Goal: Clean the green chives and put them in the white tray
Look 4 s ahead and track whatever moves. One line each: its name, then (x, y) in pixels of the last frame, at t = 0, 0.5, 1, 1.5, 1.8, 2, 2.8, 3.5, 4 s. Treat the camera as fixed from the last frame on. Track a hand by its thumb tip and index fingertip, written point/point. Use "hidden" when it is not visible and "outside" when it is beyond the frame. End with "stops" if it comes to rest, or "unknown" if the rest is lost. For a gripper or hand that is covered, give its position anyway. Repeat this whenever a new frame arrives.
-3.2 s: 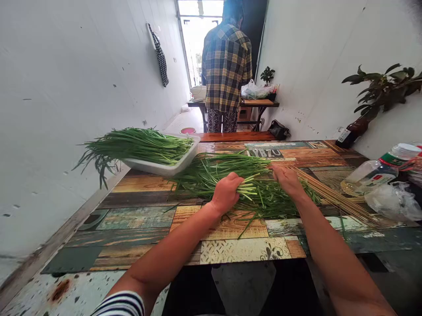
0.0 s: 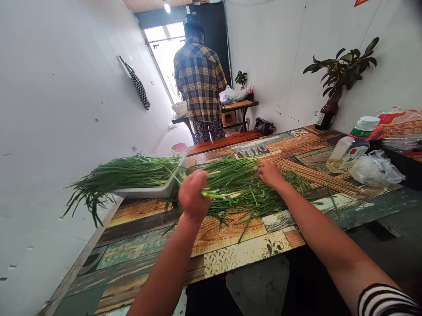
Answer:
bunch of green chives: (188, 186) (205, 191) (208, 193) (205, 193) (205, 193) (206, 193) (203, 194) (197, 190) (205, 191)
left hand: (205, 182)/(208, 174) (230, 188)/(236, 183) (235, 191)/(242, 183) (232, 187)/(239, 187) (233, 185)/(236, 190) (236, 183)/(236, 190) (231, 178)/(234, 184) (217, 179)/(218, 173) (235, 186)/(236, 189)
right hand: (260, 175)/(259, 177) (253, 177)/(253, 177) (243, 182)/(244, 182) (243, 179)/(241, 181) (252, 163)/(256, 172) (239, 177)/(244, 182) (259, 158)/(255, 166) (251, 168)/(250, 170) (251, 167)/(253, 173)

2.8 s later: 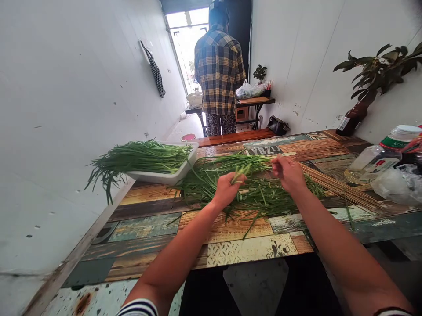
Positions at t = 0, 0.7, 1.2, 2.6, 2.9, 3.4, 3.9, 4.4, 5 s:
left hand: (243, 174)/(244, 182) (228, 174)/(230, 169) (245, 183)/(246, 187) (242, 191)/(247, 184) (240, 189)/(246, 173) (237, 186)/(243, 180) (238, 187)/(244, 180) (236, 189)/(245, 178) (243, 184)/(250, 178)
right hand: (274, 158)/(267, 165) (264, 167)/(262, 169) (264, 167)/(265, 173) (271, 166)/(273, 172) (270, 171)/(269, 169) (272, 170)/(270, 170) (268, 174)/(267, 172) (270, 165)/(269, 167) (265, 177)/(263, 178)

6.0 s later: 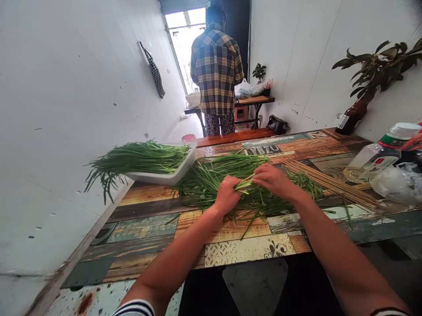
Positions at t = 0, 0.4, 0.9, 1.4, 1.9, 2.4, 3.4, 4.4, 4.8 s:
left hand: (244, 185)/(244, 190) (245, 186)/(246, 190) (243, 185)/(245, 188) (234, 180)/(238, 174) (240, 188)/(251, 183) (240, 184)/(246, 184) (234, 177)/(236, 177) (241, 186)/(248, 181) (241, 185)/(247, 182)
right hand: (253, 182)/(251, 183) (261, 168)/(265, 175) (268, 160)/(273, 171) (267, 168)/(267, 170) (252, 181)/(255, 183) (255, 176)/(250, 173) (267, 171)/(267, 170) (255, 180)/(254, 179) (258, 174)/(256, 174)

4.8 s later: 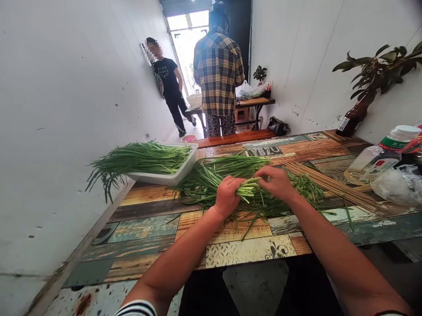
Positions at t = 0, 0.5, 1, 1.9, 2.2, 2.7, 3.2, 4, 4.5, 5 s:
bunch of green chives: (215, 184) (215, 183) (214, 183) (210, 182) (184, 178) hidden hidden (152, 150) (155, 153) (155, 153)
left hand: (242, 186)/(248, 183) (244, 187)/(248, 182) (244, 186)/(248, 183) (245, 188)/(250, 183) (204, 161)/(214, 163) unknown
right hand: (259, 175)/(257, 175) (253, 181)/(248, 177) (261, 170)/(260, 174) (235, 194)/(227, 178) (224, 195)/(223, 180) (223, 195)/(223, 181) (224, 194)/(224, 182) (224, 195)/(223, 182) (223, 193)/(222, 181) (233, 177)/(234, 179)

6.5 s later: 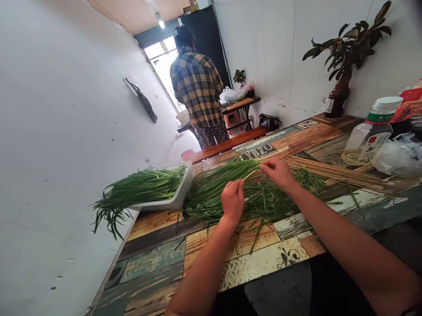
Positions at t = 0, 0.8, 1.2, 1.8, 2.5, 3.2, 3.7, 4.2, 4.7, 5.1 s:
small bunch of green chives: (234, 183) (237, 188) (237, 189) (228, 190) (228, 190) (228, 190) (224, 192) (137, 205) (221, 195) (225, 197)
left hand: (243, 182)/(246, 182) (245, 185)/(248, 185) (245, 185)/(248, 183) (241, 184)/(242, 181) (247, 184)/(249, 181) (242, 185)/(247, 180) (237, 185)/(242, 179) (124, 193)/(133, 187) (231, 187)/(236, 179) (245, 190)/(247, 186)
right hand: (260, 167)/(259, 168) (252, 177)/(252, 179) (262, 168)/(261, 169) (266, 175)/(267, 175) (251, 181)/(252, 180) (256, 178)/(255, 180) (264, 173)/(272, 178) unknown

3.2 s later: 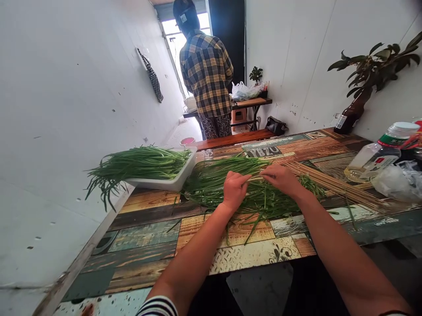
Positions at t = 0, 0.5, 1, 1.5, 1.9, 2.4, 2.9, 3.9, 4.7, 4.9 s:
small bunch of green chives: (232, 182) (229, 182) (155, 175) (223, 185) (229, 188) (229, 188) (229, 187) (229, 187) (211, 181) (212, 184)
left hand: (246, 179)/(252, 176) (245, 178)/(249, 174) (146, 159)/(152, 156) (235, 180)/(242, 173) (249, 185)/(252, 181) (250, 185)/(252, 185) (249, 183)/(251, 181) (246, 186)/(251, 188) (220, 173)/(222, 168) (223, 176)/(225, 168)
right hand: (262, 175)/(260, 177) (269, 172)/(275, 179) unknown

